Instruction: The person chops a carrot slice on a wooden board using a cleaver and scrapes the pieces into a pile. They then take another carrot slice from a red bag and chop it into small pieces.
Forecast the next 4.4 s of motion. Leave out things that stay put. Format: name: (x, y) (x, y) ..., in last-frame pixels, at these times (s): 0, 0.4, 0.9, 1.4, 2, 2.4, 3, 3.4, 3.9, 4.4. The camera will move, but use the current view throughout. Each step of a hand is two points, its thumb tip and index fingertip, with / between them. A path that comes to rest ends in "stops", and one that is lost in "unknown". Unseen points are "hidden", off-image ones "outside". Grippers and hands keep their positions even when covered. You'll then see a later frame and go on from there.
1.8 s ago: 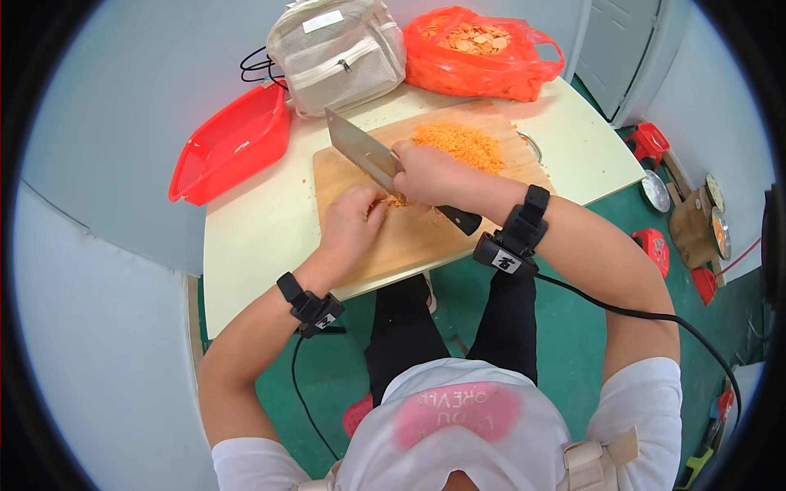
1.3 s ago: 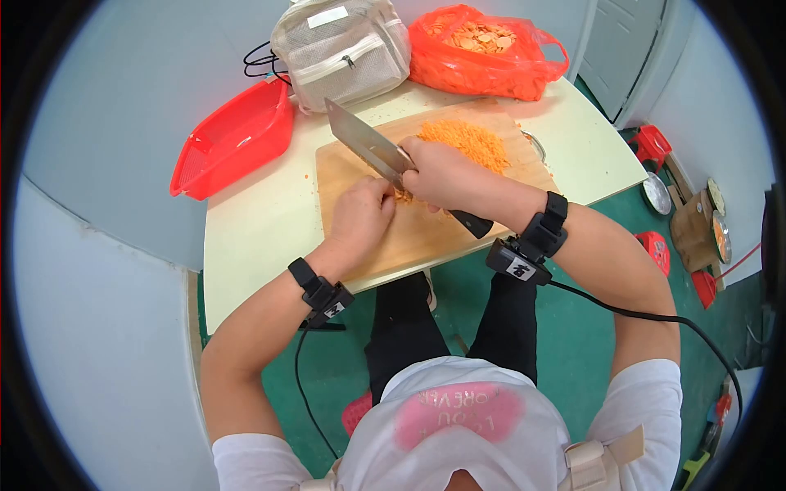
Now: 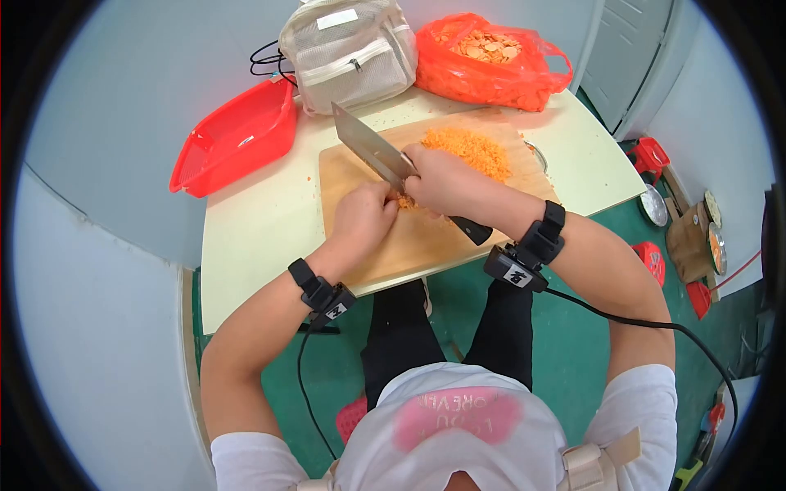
steel cleaver with black handle: (388, 160) (384, 163) (383, 163) (385, 159) (398, 145) (396, 155) (399, 159) (398, 165) (437, 140) (422, 155)
bunch of thin carrot strips: (404, 201) (404, 205) (402, 205) (401, 202) (411, 191) (411, 191) (411, 191) (416, 200) (443, 179) (435, 190)
left hand: (393, 204)/(389, 200) (395, 205)/(391, 199) (392, 204)/(389, 197) (390, 204)/(386, 199) (393, 218)/(391, 212) (397, 224)/(396, 217) (380, 202)/(380, 197) (363, 200)/(363, 196) (365, 205)/(365, 195) (369, 205)/(366, 204)
right hand: (411, 184)/(406, 172) (411, 185)/(405, 176) (407, 185)/(401, 176) (408, 182)/(403, 175) (418, 167)/(412, 156) (420, 171)/(412, 159) (425, 177)/(416, 167) (423, 185)/(414, 175) (461, 161)/(454, 154) (455, 169)/(442, 153)

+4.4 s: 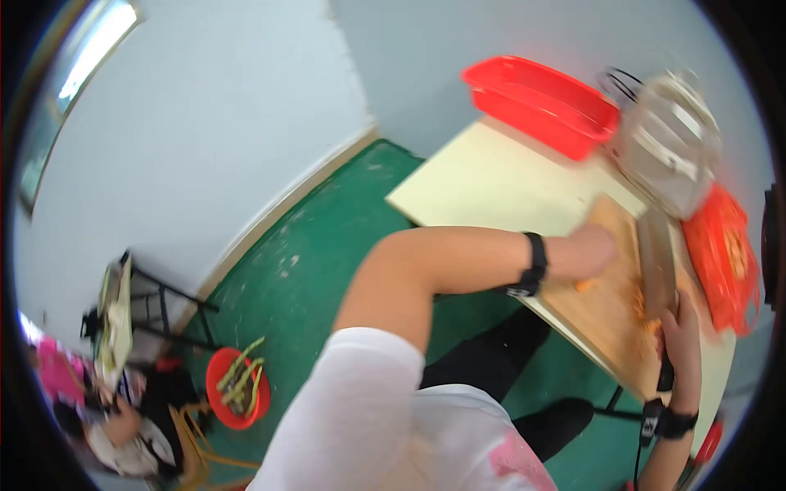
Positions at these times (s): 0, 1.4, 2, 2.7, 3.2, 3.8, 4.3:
steel cleaver with black handle: (660, 277) hidden (667, 289) (678, 295) (679, 299) (667, 294) (657, 290)
bunch of thin carrot strips: (643, 309) hidden (649, 305) (663, 315) (666, 310) hidden hidden
orange carrot slice: hidden hidden (609, 262) (626, 273) (628, 304) (636, 299) (636, 311)

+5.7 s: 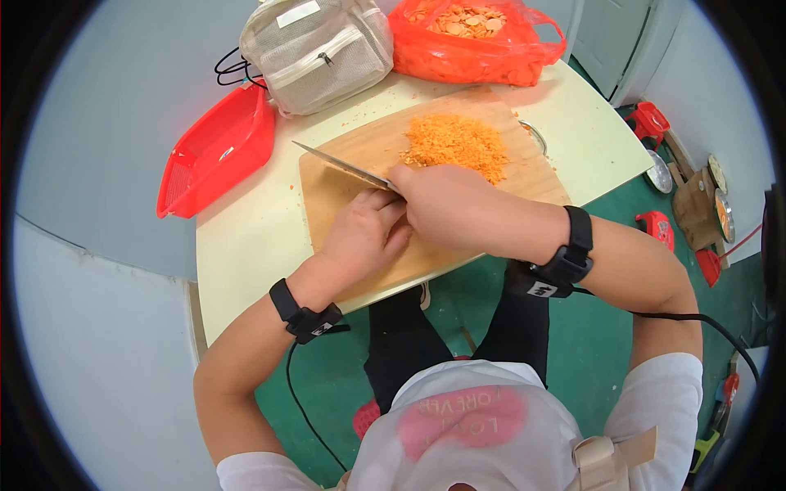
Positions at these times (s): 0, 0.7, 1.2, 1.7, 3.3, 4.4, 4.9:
left hand: (404, 231)/(407, 210) (407, 229)/(408, 209) (404, 231)/(407, 213) (408, 232)/(409, 212) (417, 241)/(410, 227) unknown
right hand: (413, 208)/(410, 195) (418, 211)/(414, 199) (411, 197)/(405, 187) (410, 205)/(404, 195) (387, 235)/(392, 216) unknown

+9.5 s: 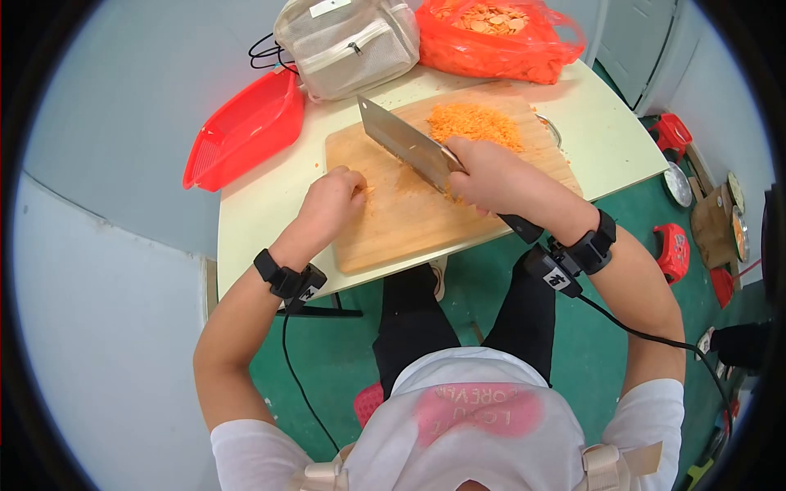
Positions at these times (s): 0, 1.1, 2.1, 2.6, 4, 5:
steel cleaver with black handle: (420, 153) (448, 138) (394, 155) (395, 155) (472, 113) (475, 120)
orange carrot slice: (418, 177) (443, 178) hidden hidden (460, 185) (434, 179)
narrow orange carrot slice: (366, 191) (402, 197) hidden hidden hidden hidden
left hand: (358, 195)/(359, 187) (397, 199)/(398, 194) (408, 209)/(415, 196) (409, 206)/(412, 197) (441, 190)/(441, 183) (408, 180)/(428, 169)
right hand: (458, 177)/(450, 167) (487, 176)/(475, 166) (422, 181)/(422, 173) (424, 181)/(423, 168) (500, 156)/(492, 142) (498, 164)/(490, 155)

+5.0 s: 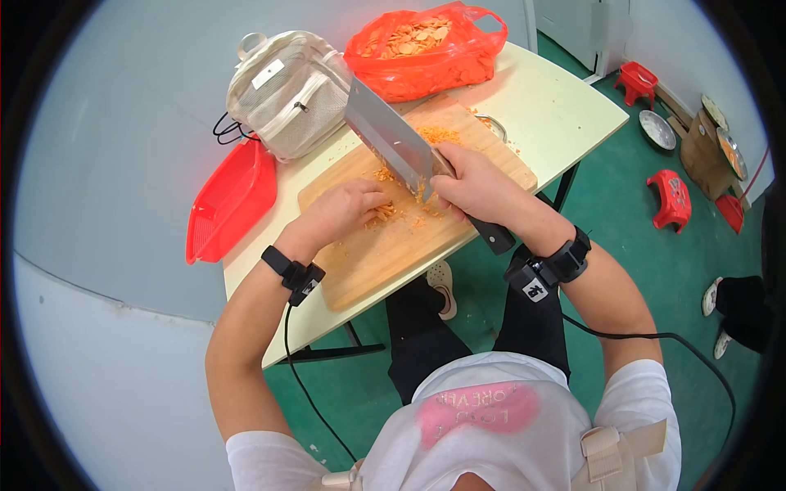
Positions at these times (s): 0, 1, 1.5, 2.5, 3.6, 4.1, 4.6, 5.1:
steel cleaver with black handle: (403, 147) (405, 169) (402, 168) (400, 169) (469, 228) (478, 238) (487, 248) (397, 169)
orange carrot slice: (386, 211) (381, 207) (389, 206) (386, 211) hidden hidden hidden (366, 216)
left hand: (371, 216)/(386, 201) (360, 223)/(371, 199) (380, 211)/(377, 202) (376, 203)/(373, 206) (293, 329)/(171, 121) unknown
right hand: (434, 181)/(428, 174) (430, 193)/(428, 193) (428, 192)/(427, 194) (424, 194)/(421, 196) (421, 190)/(418, 188) (422, 192)/(422, 193) stops

